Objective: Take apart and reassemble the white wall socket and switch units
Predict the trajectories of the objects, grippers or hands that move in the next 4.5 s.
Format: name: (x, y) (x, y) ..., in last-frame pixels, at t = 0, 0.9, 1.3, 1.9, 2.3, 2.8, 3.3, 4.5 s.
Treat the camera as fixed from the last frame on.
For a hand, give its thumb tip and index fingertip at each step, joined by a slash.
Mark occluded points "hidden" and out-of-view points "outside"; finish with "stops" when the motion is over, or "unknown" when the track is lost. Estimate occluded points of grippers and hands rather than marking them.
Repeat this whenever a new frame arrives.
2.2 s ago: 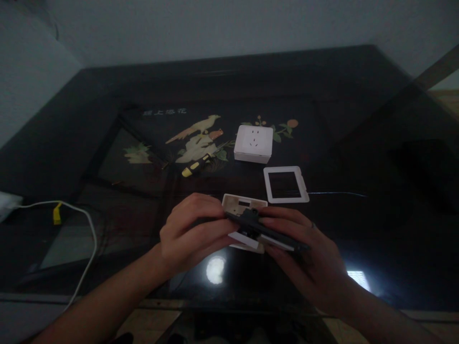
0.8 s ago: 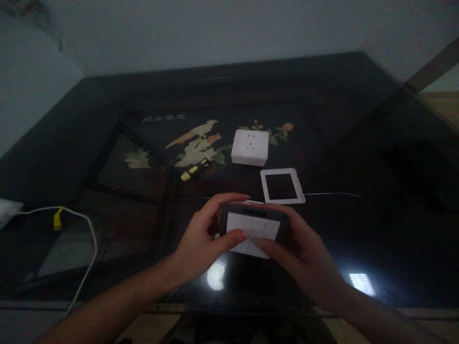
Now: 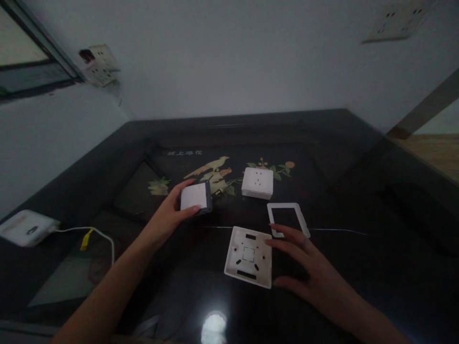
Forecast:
white and dark grey switch module: (196, 199) (174, 181) (180, 174) (191, 179) (194, 177) stops
white open mounting box: (249, 256) (200, 250) (184, 243) (185, 243) (180, 236) (180, 236) (180, 236) (168, 201)
white square cover frame: (288, 220) (288, 220) (288, 220) (288, 220) (288, 220) (288, 220) (256, 230) (191, 228)
left hand: (202, 206)/(195, 182) (175, 184)/(165, 170) (175, 177)/(179, 166) (179, 190)/(186, 177) (155, 209)/(156, 204) (143, 220)/(144, 216) unknown
right hand: (276, 275)/(266, 245) (219, 278)/(206, 241) (197, 275)/(191, 234) (198, 275)/(193, 235) (204, 268)/(196, 232) (317, 242)/(311, 221) (277, 249)/(261, 243) (203, 256)/(194, 227)

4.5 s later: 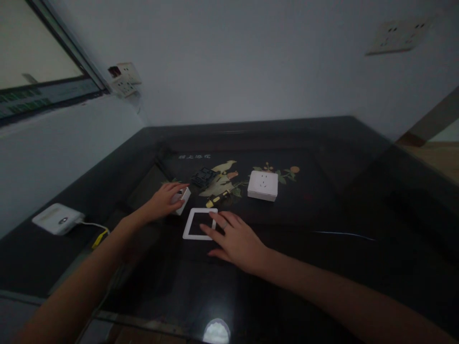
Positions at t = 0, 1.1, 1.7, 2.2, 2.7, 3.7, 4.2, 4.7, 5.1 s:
white open mounting box: (179, 199) (170, 202) stops
white wall socket unit: (263, 185) (247, 223) (265, 246) (264, 248) (263, 250) (265, 257) (262, 256) (261, 248) (261, 246)
yellow and black screwdriver: (218, 200) (218, 200) (216, 201) (296, 163) (292, 172) (257, 184) (235, 200) (331, 154) (344, 182)
left hand: (184, 200)/(188, 185) (258, 246)/(237, 195) (271, 281)/(260, 217) (277, 289)/(259, 214) (277, 287)/(256, 210) (273, 282)/(263, 215) (272, 273)/(263, 227) (273, 279)/(268, 220) (273, 278)/(265, 216)
right hand: (211, 249)/(204, 223) (260, 197)/(244, 198) (218, 201)/(215, 194) (286, 164)/(296, 141) (277, 181)/(288, 157) (249, 192)/(233, 180) (242, 212)/(218, 193) (288, 167)/(296, 131) (318, 175)/(348, 156)

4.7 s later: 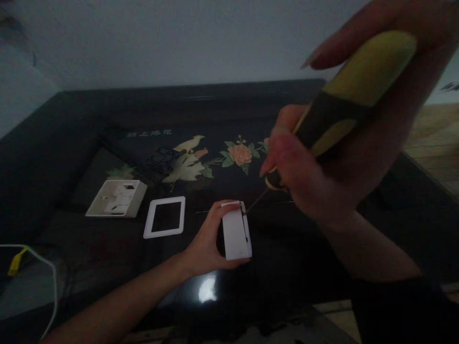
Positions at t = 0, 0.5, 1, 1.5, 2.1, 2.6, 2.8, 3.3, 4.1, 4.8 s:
white wall socket unit: (236, 231) (236, 230) (236, 230) (236, 229) (236, 229) (236, 244) (236, 249) (232, 236) (226, 217) (229, 217)
white square cover frame: hidden hidden hidden hidden hidden hidden hidden hidden (288, 227) (262, 188)
yellow and black screwdriver: hidden hidden (296, 198) (289, 199) (210, 224) (183, 233) (165, 211) (135, 268) (297, 214) hidden
left hand: (248, 262)/(240, 205) (248, 261)/(236, 201) (251, 264)/(230, 192) (249, 262)/(231, 194) (249, 263)/(232, 193) (246, 245)/(239, 213) (247, 256)/(241, 225) (236, 239)/(237, 225) (234, 232)/(217, 187) (230, 241)/(229, 200)
right hand: (258, 143)/(269, 75) (299, 154)/(356, 118) (257, 197)/(285, 181) (252, 198)/(263, 167) unknown

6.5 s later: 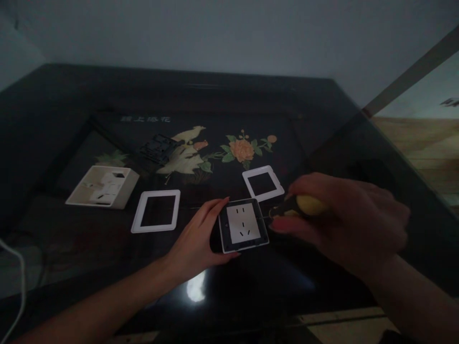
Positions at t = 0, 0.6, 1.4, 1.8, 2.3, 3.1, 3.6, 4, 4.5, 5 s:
yellow and black screwdriver: (300, 206) (281, 211) (287, 192) (286, 194) (287, 191) (284, 197) (284, 189) (283, 185) stops
right hand: (265, 213)/(285, 206) (283, 216)/(242, 194) (277, 191)/(266, 176) (278, 200)/(266, 182) (278, 196)/(269, 181) (280, 204)/(262, 188) (282, 194)/(259, 180) (292, 184)/(260, 169) (281, 191)/(256, 171) (280, 194)/(255, 172)

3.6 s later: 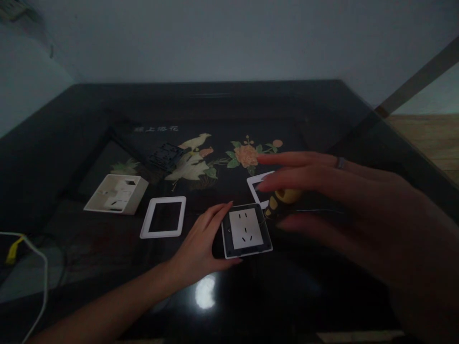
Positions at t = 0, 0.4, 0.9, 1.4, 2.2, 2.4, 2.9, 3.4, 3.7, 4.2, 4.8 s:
yellow and black screwdriver: (282, 200) (282, 195) (280, 194) (282, 195) (284, 191) (284, 203) (283, 202) (285, 204) (289, 207) (285, 198) (289, 197)
right hand: (281, 204)/(257, 190) (290, 194)/(258, 179) (280, 201)/(254, 181) (279, 204)/(253, 182) (289, 195)/(262, 178) (277, 205)/(268, 197) (271, 209)/(263, 198) (278, 208)/(264, 194) (276, 212)/(270, 204) (269, 208)/(260, 193) (289, 205)/(265, 187)

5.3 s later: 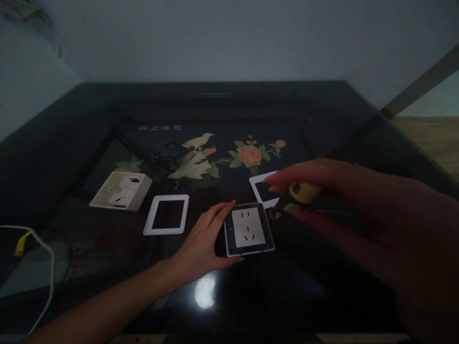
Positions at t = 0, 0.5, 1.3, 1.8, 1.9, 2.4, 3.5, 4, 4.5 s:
white wall socket unit: (249, 229) (249, 229) (249, 228) (249, 229) (249, 229) (249, 228) (249, 229) (251, 233) (256, 261)
yellow and black screwdriver: (295, 199) (294, 202) (292, 198) (288, 202) (287, 202) (285, 199) (288, 191) (304, 179) (258, 219)
left hand: (237, 256)/(236, 202) (238, 255)/(236, 202) (238, 256)/(236, 202) (238, 257)/(236, 202) (238, 256)/(236, 202) (239, 258)/(236, 202) (237, 256)/(236, 202) (240, 262)/(239, 203) (243, 207)/(251, 190)
right hand: (295, 206)/(265, 184) (295, 209)/(269, 187) (295, 211)/(268, 190) (283, 214)/(268, 196) (276, 206)/(270, 198) (277, 198)/(266, 186) (282, 206)/(260, 178) (298, 193)/(290, 152) (257, 234)/(283, 187)

